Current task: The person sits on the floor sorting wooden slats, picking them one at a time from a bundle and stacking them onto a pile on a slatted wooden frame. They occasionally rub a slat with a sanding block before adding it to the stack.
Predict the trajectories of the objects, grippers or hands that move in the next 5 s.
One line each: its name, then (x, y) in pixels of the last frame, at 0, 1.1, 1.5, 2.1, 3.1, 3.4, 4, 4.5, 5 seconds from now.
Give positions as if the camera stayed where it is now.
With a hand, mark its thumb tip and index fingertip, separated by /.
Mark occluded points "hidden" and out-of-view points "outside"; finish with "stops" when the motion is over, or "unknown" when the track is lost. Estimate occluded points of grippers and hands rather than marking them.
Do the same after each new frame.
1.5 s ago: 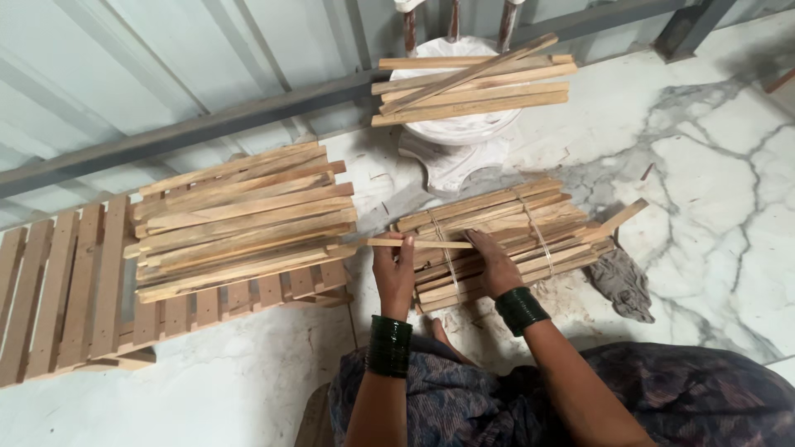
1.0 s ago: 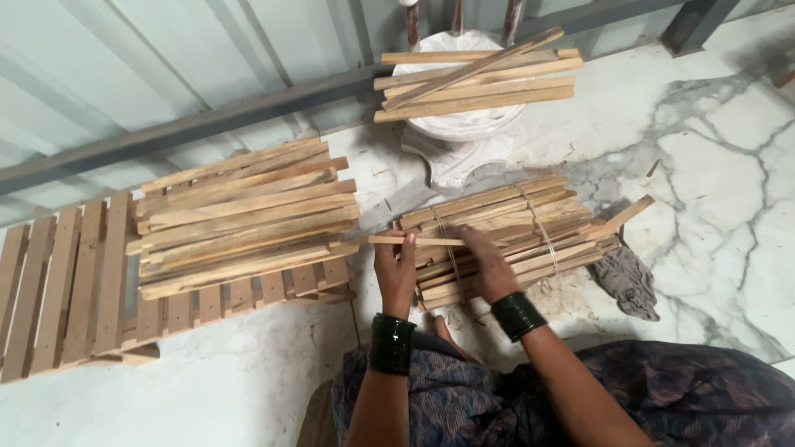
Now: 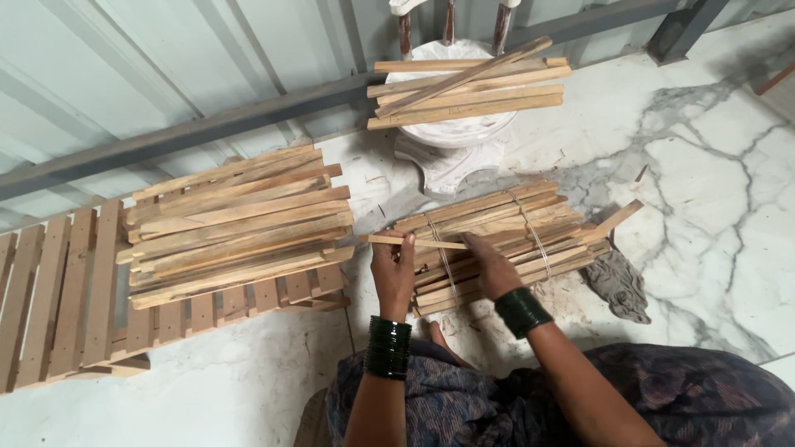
small reddish-brown sandpaper block: (470, 240) (469, 241) (438, 241) (452, 240) (431, 239) (480, 239) (469, 249) (492, 252) (465, 251)
left hand: (412, 238)/(405, 239) (406, 243)/(397, 242) (403, 244)/(397, 245) (401, 242)/(396, 245) (416, 244)/(413, 241) (421, 243)/(420, 240) (429, 257)/(426, 245) (424, 251)/(417, 247) (414, 253)/(410, 253)
right hand: (490, 269)/(464, 233) (482, 263)/(462, 228) (466, 276)/(435, 243) (477, 270)/(449, 242) (465, 279)/(436, 240) (495, 266)/(478, 229) (495, 274)/(462, 236) (505, 277)/(488, 243) (492, 277)/(461, 247)

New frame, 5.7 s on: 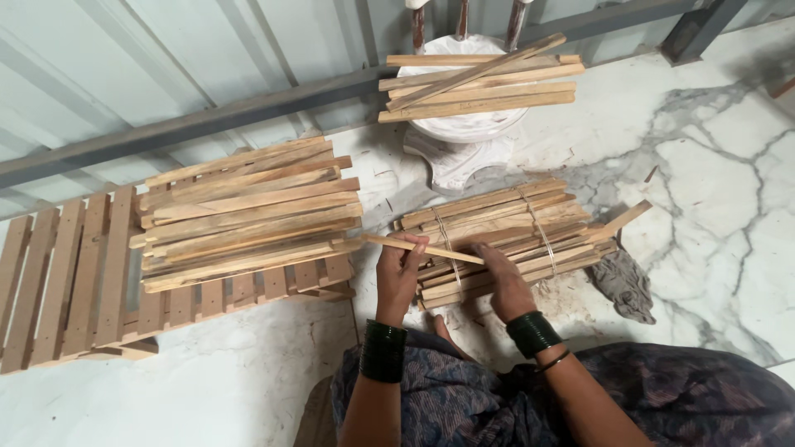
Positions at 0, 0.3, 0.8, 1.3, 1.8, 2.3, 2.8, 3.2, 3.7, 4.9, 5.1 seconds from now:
small reddish-brown sandpaper block: (481, 251) (452, 244) (497, 254) (494, 253) (440, 235) (428, 233) (446, 235) (483, 247) (471, 244) (470, 243) (453, 240)
right hand: (504, 284)/(477, 244) (482, 279)/(453, 241) (519, 291)/(501, 251) (516, 293)/(493, 250) (455, 265)/(438, 239) (456, 271)/(431, 237) (479, 279)/(448, 240) (501, 278)/(481, 243) (487, 268)/(468, 237) (495, 276)/(470, 236) (488, 281)/(457, 239)

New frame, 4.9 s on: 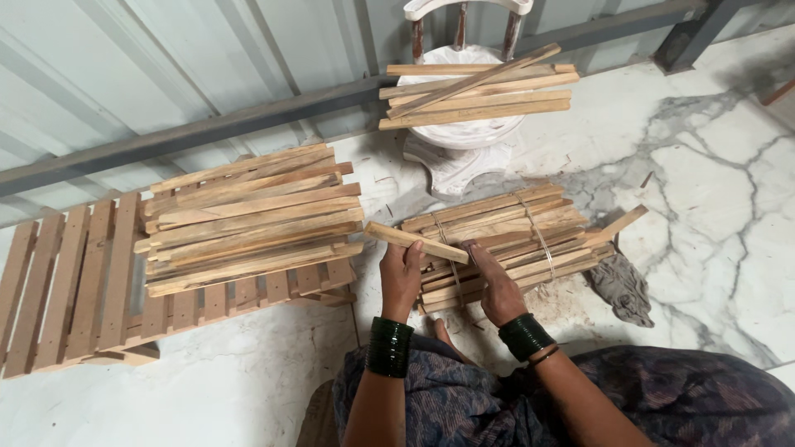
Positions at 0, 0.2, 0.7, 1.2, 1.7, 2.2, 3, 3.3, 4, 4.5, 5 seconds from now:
light wooden slat: (431, 247) (431, 247) (432, 247) (433, 244) (431, 245) (422, 246) (423, 246) (460, 294) (459, 307) (455, 312) (456, 325)
small reddish-brown sandpaper block: (470, 248) (453, 245) (429, 237) (451, 242) (460, 244) (440, 246) (423, 229) (434, 205) (442, 224) (439, 208) (438, 223)
left hand: (418, 243)/(415, 239) (416, 242)/(412, 235) (414, 244)/(413, 239) (416, 241)/(414, 232) (416, 238)/(416, 230) (418, 237)/(423, 234) (413, 234)/(422, 215) (435, 242)/(442, 225) (433, 243)/(441, 229) stops
right hand: (494, 281)/(470, 242) (488, 286)/(457, 245) (466, 275)/(434, 241) (489, 281)/(454, 246) (492, 286)/(460, 241) (476, 291)/(442, 247) (435, 267)/(423, 236) (441, 246)/(430, 214) (441, 255)/(433, 220) (437, 248)/(434, 216) (438, 260)/(428, 225)

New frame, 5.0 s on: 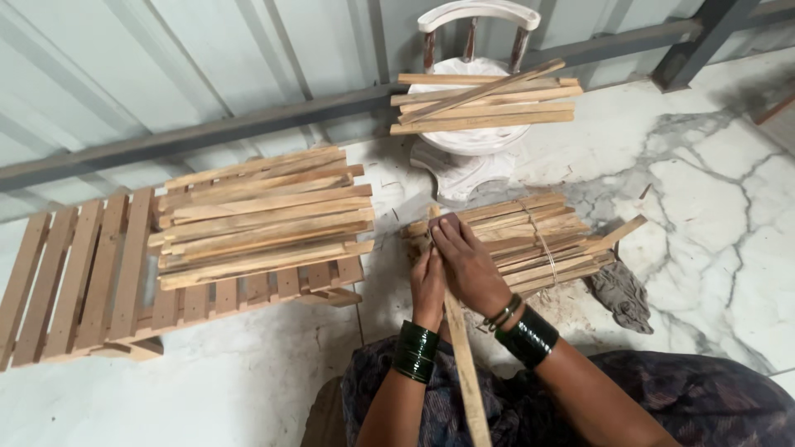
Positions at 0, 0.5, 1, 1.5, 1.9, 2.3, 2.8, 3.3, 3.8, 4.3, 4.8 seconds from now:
light wooden slat: (457, 329) (455, 322) (449, 351) (472, 313) (466, 317) (457, 319) (452, 317) (454, 320) (464, 312) stops
small reddish-brown sandpaper block: (443, 227) (443, 237) (458, 230) (498, 252) (496, 251) (487, 255) (483, 257) (483, 261) (477, 269) (483, 268) (485, 271)
left hand: (435, 250)/(442, 238) (434, 249)/(446, 240) (458, 256)/(468, 262) (488, 296)/(493, 284) (480, 303)/(487, 287) (473, 302)/(482, 295) (470, 299)/(479, 291) (473, 299)/(480, 295) (478, 304)/(482, 304) (482, 304)/(484, 305) (485, 316)/(488, 307)
right hand: (442, 263)/(433, 229) (451, 275)/(434, 233) (464, 245)/(449, 228) (501, 277)/(489, 248) (490, 277)/(487, 239) (482, 274)/(479, 243) (475, 279)/(477, 247) (474, 285)/(473, 252) (486, 290)/(469, 259) (480, 293)/(473, 255) (483, 291)/(475, 256)

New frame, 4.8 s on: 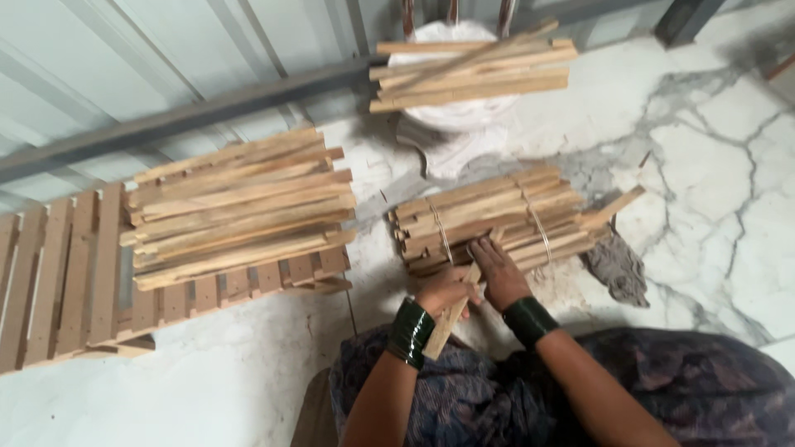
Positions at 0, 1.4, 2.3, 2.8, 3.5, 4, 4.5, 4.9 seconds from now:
light wooden slat: (462, 296) (471, 298) (469, 268) (477, 260) (450, 253) (436, 252) (447, 252) (455, 249)
small reddish-brown sandpaper block: (479, 248) (480, 249) (493, 227) (499, 226) (454, 237) (419, 256) (425, 244) (496, 231)
left hand: (480, 293)/(484, 284) (480, 299)/(478, 265) (438, 275)/(446, 254) (453, 279)/(443, 241) (401, 260)/(408, 236) (368, 256)/(377, 269) (378, 253)/(393, 243) (384, 250)/(404, 246)
right hand: (478, 269)/(469, 234) (490, 268)/(467, 240) (487, 223)/(476, 211) (488, 230)/(479, 208) (463, 253)/(442, 229) (444, 277)/(415, 253) (451, 267)/(427, 246) (512, 247)/(487, 221)

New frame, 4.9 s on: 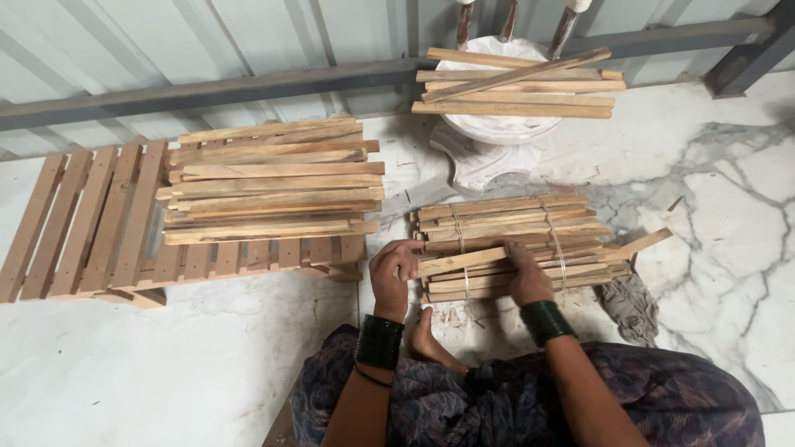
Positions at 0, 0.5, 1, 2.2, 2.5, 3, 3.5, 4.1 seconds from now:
left hand: (400, 249)/(420, 248) (406, 254)/(431, 261) (401, 251)/(431, 265) (397, 246)/(422, 249) (397, 243)/(422, 244) (402, 241)/(427, 246) stops
right hand: (525, 269)/(504, 239) (520, 265)/(499, 233) (493, 273)/(471, 245) (480, 272)/(456, 253) (469, 282)/(438, 263) (468, 273)/(448, 254) (477, 270)/(462, 250) (467, 272)/(456, 250)

